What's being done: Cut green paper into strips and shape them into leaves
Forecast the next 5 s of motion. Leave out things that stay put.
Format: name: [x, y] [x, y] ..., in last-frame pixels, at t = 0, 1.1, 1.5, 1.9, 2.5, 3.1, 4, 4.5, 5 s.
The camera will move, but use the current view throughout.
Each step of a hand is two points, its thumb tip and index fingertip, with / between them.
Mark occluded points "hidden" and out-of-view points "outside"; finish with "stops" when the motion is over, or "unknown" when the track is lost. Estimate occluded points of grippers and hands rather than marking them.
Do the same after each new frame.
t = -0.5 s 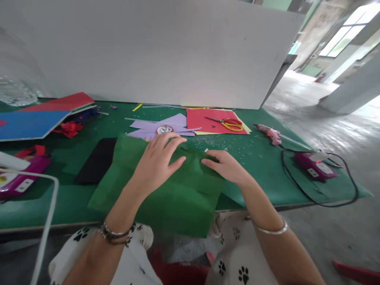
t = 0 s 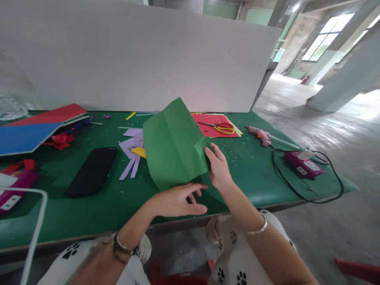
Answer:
green paper sheet: [175, 146] [158, 163] [156, 161] [155, 160] [129, 149] [132, 146] [97, 130] [120, 135] [121, 134]
red and yellow scissors: [218, 127] [215, 126] [216, 128] [216, 130] [191, 159] [188, 173] [191, 169] [197, 166] [196, 166]
left hand: [205, 210]/[207, 192] [179, 164]/[169, 158] unknown
right hand: [205, 148]/[204, 146] [217, 129]/[215, 128] unknown

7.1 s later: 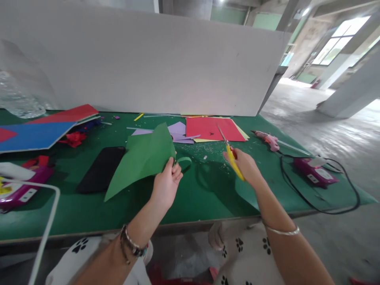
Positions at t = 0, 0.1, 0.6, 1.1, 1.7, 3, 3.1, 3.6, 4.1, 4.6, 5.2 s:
red and yellow scissors: [229, 149] [229, 156] [233, 160] stops
green paper strip: [185, 161] [187, 165] [196, 184] [208, 197] [203, 172] [205, 177] [208, 176] [202, 171] [203, 176] stops
left hand: [175, 156]/[176, 159] [177, 157]/[179, 158] [197, 168]/[196, 165] [185, 168]/[187, 162] [205, 179]/[210, 188] [208, 188]/[208, 206] [209, 190]/[206, 209] [205, 184]/[198, 207] [207, 185]/[212, 203] [202, 183]/[207, 195] [206, 186]/[204, 201]
right hand: [222, 152]/[229, 160] [230, 159]/[235, 158] [200, 185]/[202, 185] [211, 167]/[209, 167] [208, 172]/[205, 161] [211, 158]/[216, 166] [216, 155]/[219, 163] [203, 164]/[204, 171] [203, 163]/[205, 169] [201, 166]/[207, 167] [207, 160]/[213, 156]

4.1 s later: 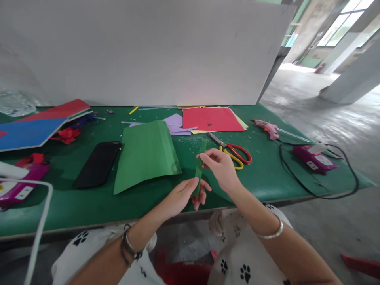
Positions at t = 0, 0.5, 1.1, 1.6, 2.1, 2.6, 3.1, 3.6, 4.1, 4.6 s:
red and yellow scissors: [229, 150] [229, 150] [229, 150] [229, 150] [229, 150] [225, 147] [224, 147] [192, 163] [183, 179] [179, 184]
green paper strip: [199, 167] [198, 165] [201, 165] [205, 167] [202, 172] [196, 164] [178, 145] [165, 133] [154, 131] [143, 132]
left hand: [203, 176]/[209, 193] [199, 174]/[204, 185] [202, 177]/[201, 192] [202, 179]/[201, 195] [204, 181]/[205, 194] [198, 174]/[197, 187] [180, 151]/[182, 162] [165, 146]/[168, 154] [165, 146]/[166, 162] [151, 145]/[158, 160]
right hand: [199, 154]/[202, 160] [197, 157]/[204, 158] [203, 151]/[210, 146] [213, 144]/[214, 149] [203, 153]/[205, 158] [220, 149]/[221, 152] [226, 153]/[230, 153] [186, 173]/[190, 174] [179, 191]/[185, 186] [179, 192]/[184, 187]

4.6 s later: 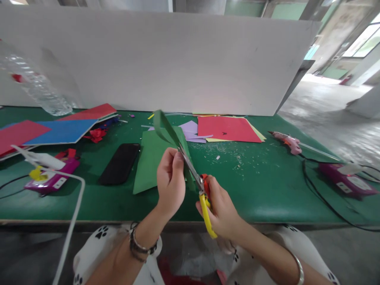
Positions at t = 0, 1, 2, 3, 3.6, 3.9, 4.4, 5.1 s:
red and yellow scissors: [201, 192] [204, 192] [204, 194] [211, 196] [220, 189] [236, 154] [238, 165] [238, 165]
green paper strip: [173, 139] [183, 148] [186, 149] [198, 158] [207, 160] [200, 159] [221, 183] [219, 188]
left hand: [180, 151]/[183, 166] [185, 160]/[189, 174] [185, 161]/[186, 175] [199, 166]/[192, 188] [206, 170]/[199, 191] [201, 162]/[194, 182] [224, 185]/[214, 191] [219, 193]/[223, 205]
right hand: [197, 200]/[203, 195] [200, 196]/[206, 194] [194, 219]/[194, 185] [200, 215]/[197, 194] [204, 199]/[206, 197] [227, 159]/[233, 167] [236, 155]/[220, 154] [223, 166]/[212, 165]

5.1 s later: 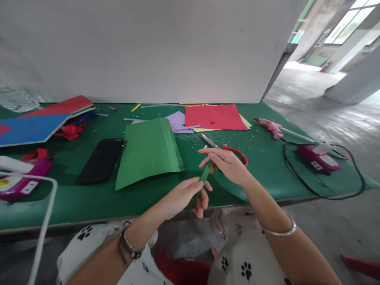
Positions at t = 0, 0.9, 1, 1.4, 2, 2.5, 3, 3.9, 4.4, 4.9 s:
green paper strip: [204, 176] [191, 173] [191, 174] [190, 171] [190, 170] [192, 160] [192, 153] [188, 172] [195, 169] [195, 169]
left hand: [204, 181]/[209, 192] [189, 176]/[186, 185] [190, 176]/[189, 181] [187, 173]/[187, 172] [184, 169]/[185, 175] [171, 161]/[174, 167] [166, 158]/[169, 162] [171, 161]/[173, 156] [190, 176]/[184, 188] [188, 173]/[189, 176]
right hand: [208, 154]/[198, 154] [192, 176]/[191, 174] [191, 174]/[194, 180] [194, 169]/[197, 176] [196, 169]/[199, 175] [214, 160]/[216, 165] [218, 149]/[220, 150] [213, 159]/[213, 161] [206, 163]/[204, 165] [198, 160]/[200, 166]

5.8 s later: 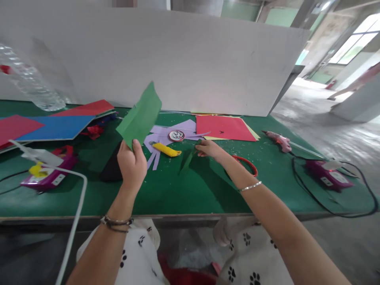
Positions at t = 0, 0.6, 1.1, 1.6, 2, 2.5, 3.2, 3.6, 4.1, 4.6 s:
green paper sheet: [141, 116] [135, 130] [134, 131] [180, 150] [207, 179] [207, 171] [208, 158] [203, 164] [196, 168] [195, 170]
green paper strip: [188, 158] [181, 145] [174, 152] hidden hidden hidden hidden hidden hidden hidden
left hand: [135, 140]/[142, 134] [138, 142]/[145, 135] [141, 144]/[146, 131] [191, 178]/[208, 167] [201, 206]/[209, 207] unknown
right hand: [195, 149]/[197, 151] [178, 148]/[179, 149] [173, 149]/[173, 150] [208, 151]/[204, 144] [225, 167]/[227, 157] [223, 193]/[207, 192] [215, 178]/[226, 151] [225, 181]/[205, 170] [211, 195]/[195, 195] [206, 199]/[190, 195]

